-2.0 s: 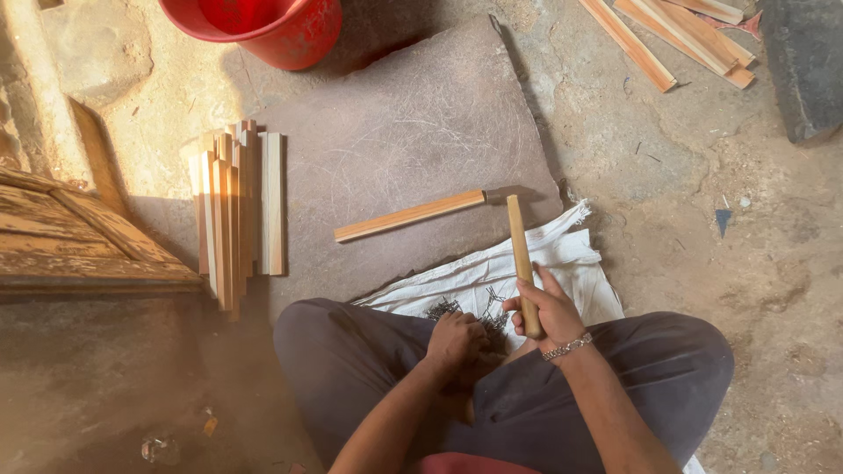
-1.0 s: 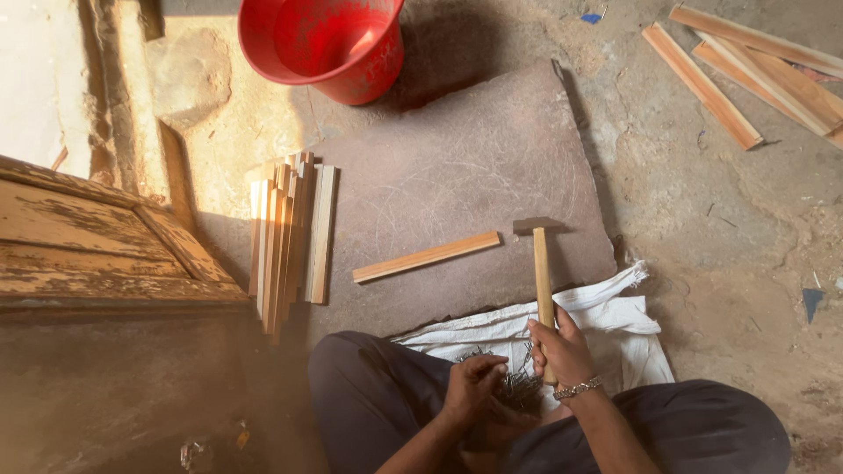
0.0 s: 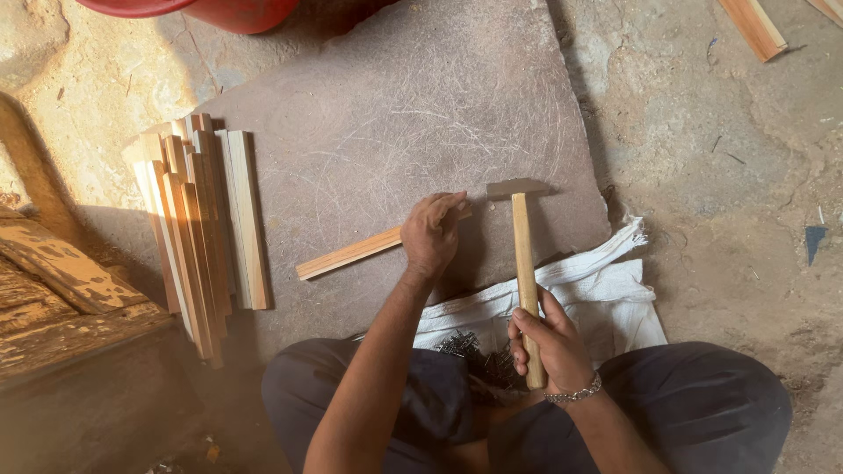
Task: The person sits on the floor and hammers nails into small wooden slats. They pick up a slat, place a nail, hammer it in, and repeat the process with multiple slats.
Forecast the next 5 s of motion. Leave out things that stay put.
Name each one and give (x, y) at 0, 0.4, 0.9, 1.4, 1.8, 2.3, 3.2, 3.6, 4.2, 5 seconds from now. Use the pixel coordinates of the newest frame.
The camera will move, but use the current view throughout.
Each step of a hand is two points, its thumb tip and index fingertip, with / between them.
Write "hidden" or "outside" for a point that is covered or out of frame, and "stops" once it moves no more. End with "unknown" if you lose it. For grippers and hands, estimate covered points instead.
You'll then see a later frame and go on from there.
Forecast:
hammer with wooden handle: (524, 261) (522, 260) (503, 251) (523, 260) (521, 260) (536, 305) (489, 256) (485, 261) (508, 254) (515, 246)
orange-brown wooden slat: (382, 242) (376, 244) (371, 248) (383, 248) (385, 243) (420, 279) (371, 253) (371, 253) (371, 253) (361, 244)
left hand: (456, 206)/(462, 198) (459, 210)/(462, 201) (466, 213)/(432, 171) (456, 223)/(426, 179) (452, 223)/(431, 181) (407, 243)/(392, 227) (507, 392)/(502, 380) (503, 399)/(494, 386) (443, 281)/(443, 275) (434, 195)/(437, 192)
right hand: (516, 312)/(515, 283) (517, 306)/(533, 264) (514, 318)/(527, 275) (533, 330)/(545, 289) (533, 330)/(541, 290) (526, 353)/(547, 317) (505, 316)/(510, 273) (498, 319)/(503, 275) (507, 310)/(524, 265) (508, 301)/(532, 256)

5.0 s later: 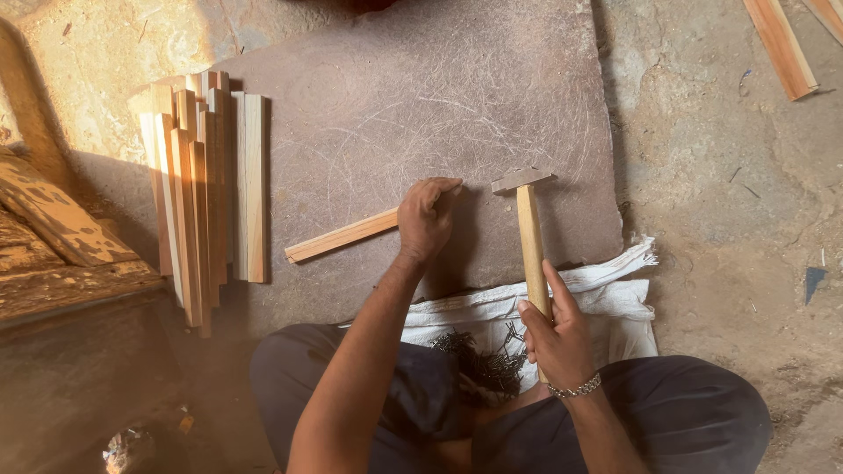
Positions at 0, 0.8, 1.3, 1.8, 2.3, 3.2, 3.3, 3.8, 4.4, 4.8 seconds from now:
hammer with wooden handle: (531, 250) (515, 237) (518, 277) (571, 327) (548, 340) (562, 385) (585, 406) (656, 443) stops
orange-brown wooden slat: (371, 226) (366, 221) (369, 225) (388, 237) (374, 263) (420, 251) (422, 259) (439, 325) (453, 278) (445, 291)
left hand: (452, 187)/(456, 184) (451, 193)/(425, 150) (439, 200)/(428, 160) (404, 244)/(405, 223) (397, 251)/(400, 244) (438, 253)/(438, 250) (444, 244)/(444, 243) (469, 321)/(469, 312) (441, 293)/(442, 264) (485, 287)/(480, 266)
right hand: (519, 304)/(546, 262) (531, 314)/(555, 287) (519, 336)/(547, 293) (526, 339)/(543, 301) (502, 343)/(518, 305) (511, 338)/(559, 296) (519, 338)/(576, 294) (510, 350)/(563, 297) (486, 351)/(544, 307) (513, 331)/(595, 287)

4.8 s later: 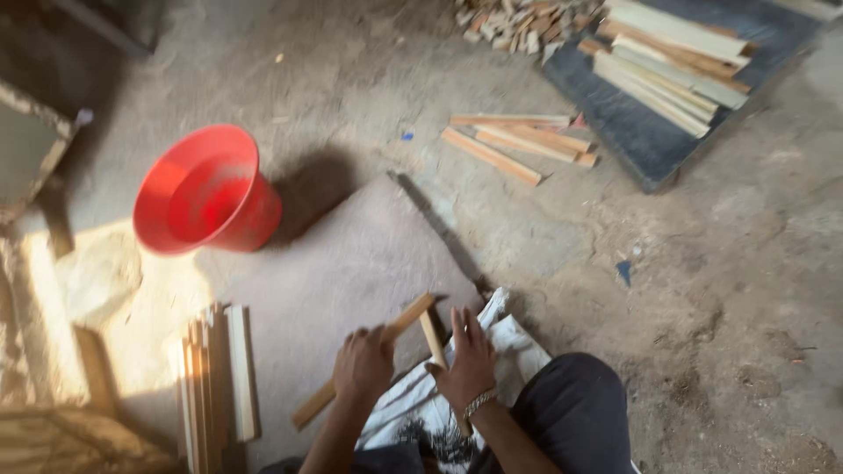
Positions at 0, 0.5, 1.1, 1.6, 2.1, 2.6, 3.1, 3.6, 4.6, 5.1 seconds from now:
orange-brown wooden slat: (365, 361) (376, 354) (465, 334) (459, 320) (467, 333) (468, 338) (463, 335) (472, 306) (487, 307) (482, 302)
green-handled pliers: hidden hidden hidden hidden hidden hidden hidden hidden (615, 56) (624, 221)
left hand: (388, 345)/(384, 334) (408, 338)/(400, 322) (448, 322)/(446, 306) (460, 325)/(458, 303) (459, 366)/(453, 331) (463, 375)/(454, 340) (457, 358)/(443, 337) (470, 323)/(457, 307) (490, 307)/(479, 291) (498, 305)/(488, 301)
right hand: (423, 373)/(458, 315) (444, 368)/(455, 306) (484, 298)/(483, 292) (471, 303)/(467, 299) (492, 292)/(491, 280) (495, 294)/(488, 277) (491, 290)/(492, 276) (636, 161)/(618, 175) (664, 91)/(641, 113) (632, 231)/(621, 232)

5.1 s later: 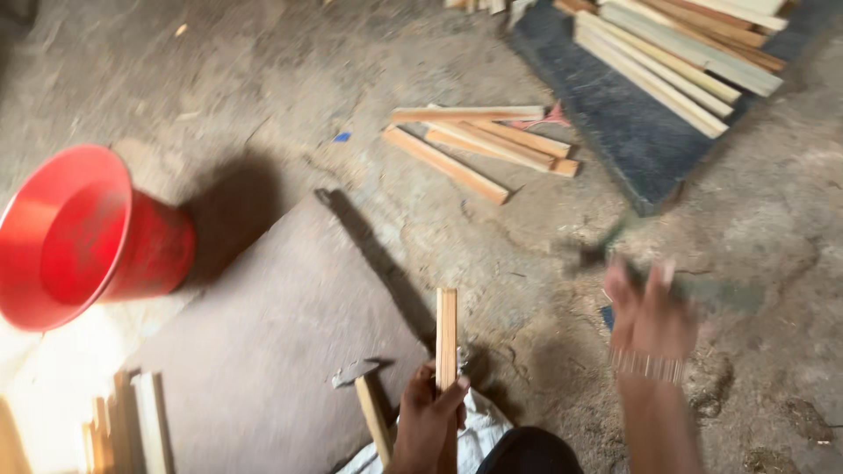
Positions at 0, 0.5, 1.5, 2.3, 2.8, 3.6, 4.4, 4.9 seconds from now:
orange-brown wooden slat: (447, 375) (386, 448) outside outside outside outside (261, 421) (261, 421)
green-handled pliers: (632, 267) (494, 440) outside outside outside (495, 378) (575, 319) (586, 353)
left hand: (465, 382)/(455, 369) (451, 470)/(411, 403) outside outside outside outside (320, 442)/(310, 420) outside
right hand: (642, 277)/(627, 276) (530, 460)/(509, 435) outside outside outside (478, 439)/(502, 424) (561, 354)/(584, 298) (597, 401)/(612, 352)

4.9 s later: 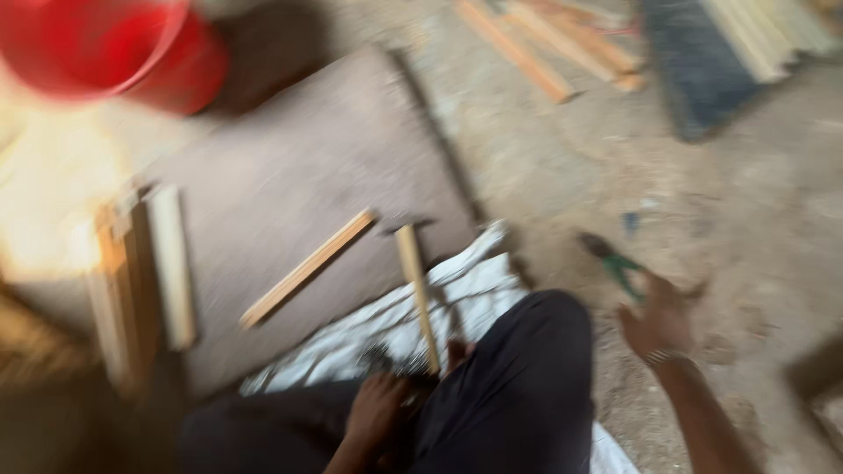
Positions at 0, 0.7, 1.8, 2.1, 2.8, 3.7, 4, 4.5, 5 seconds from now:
hammer with wooden handle: (418, 282) (418, 282) (418, 282) (418, 282) (424, 269) (402, 252) (429, 261) (429, 253) (425, 256)
left hand: (411, 400)/(405, 382) (411, 389)/(410, 388) (422, 380)/(409, 378) (404, 352)/(405, 340) (383, 355)/(371, 348) (375, 339)/(372, 334) (366, 297)/(369, 296) (358, 226)/(360, 221) (356, 226)/(360, 218)
right hand: (619, 304)/(646, 267) (455, 421)/(447, 420) (451, 383)/(452, 385) (435, 356)/(431, 354) (442, 328)/(439, 310) (411, 305)/(428, 293) (425, 307)/(425, 297) stops

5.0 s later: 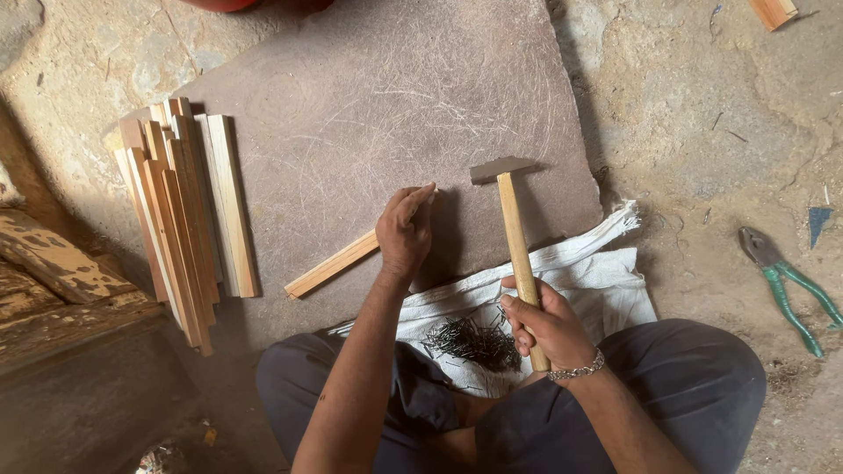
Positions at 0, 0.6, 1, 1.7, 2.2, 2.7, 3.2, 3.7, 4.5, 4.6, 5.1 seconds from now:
hammer with wooden handle: (516, 245) (497, 234) (477, 233) (501, 232) (510, 249) (522, 261) (539, 254) (532, 263) (495, 254) (477, 258) (498, 248)
orange-brown wooden slat: (360, 248) (356, 251) (355, 249) (362, 242) (377, 204) outside stops
pale wooden slat: (230, 207) (230, 207) (230, 207) (230, 207) (230, 207) (230, 207) (226, 204) (377, 250) (334, 286) stops
left hand: (429, 197)/(433, 188) (438, 200)/(418, 169) (438, 199)/(394, 162) (417, 203)/(392, 164) (383, 189)/(382, 200) (445, 190)/(411, 165) (240, 252)/(246, 256) (335, 280)/(337, 260) (487, 376)/(493, 367) (488, 377)/(494, 370) (414, 261)/(415, 262)
right hand: (507, 302)/(502, 288) (506, 294)/(527, 247) (500, 295)/(514, 247) (513, 295)/(533, 252) (497, 297)/(507, 271) (509, 301)/(512, 285) (524, 293)/(525, 275) (518, 301)/(522, 292) (499, 310)/(517, 268) (492, 313)/(506, 268) (496, 295)/(497, 269)

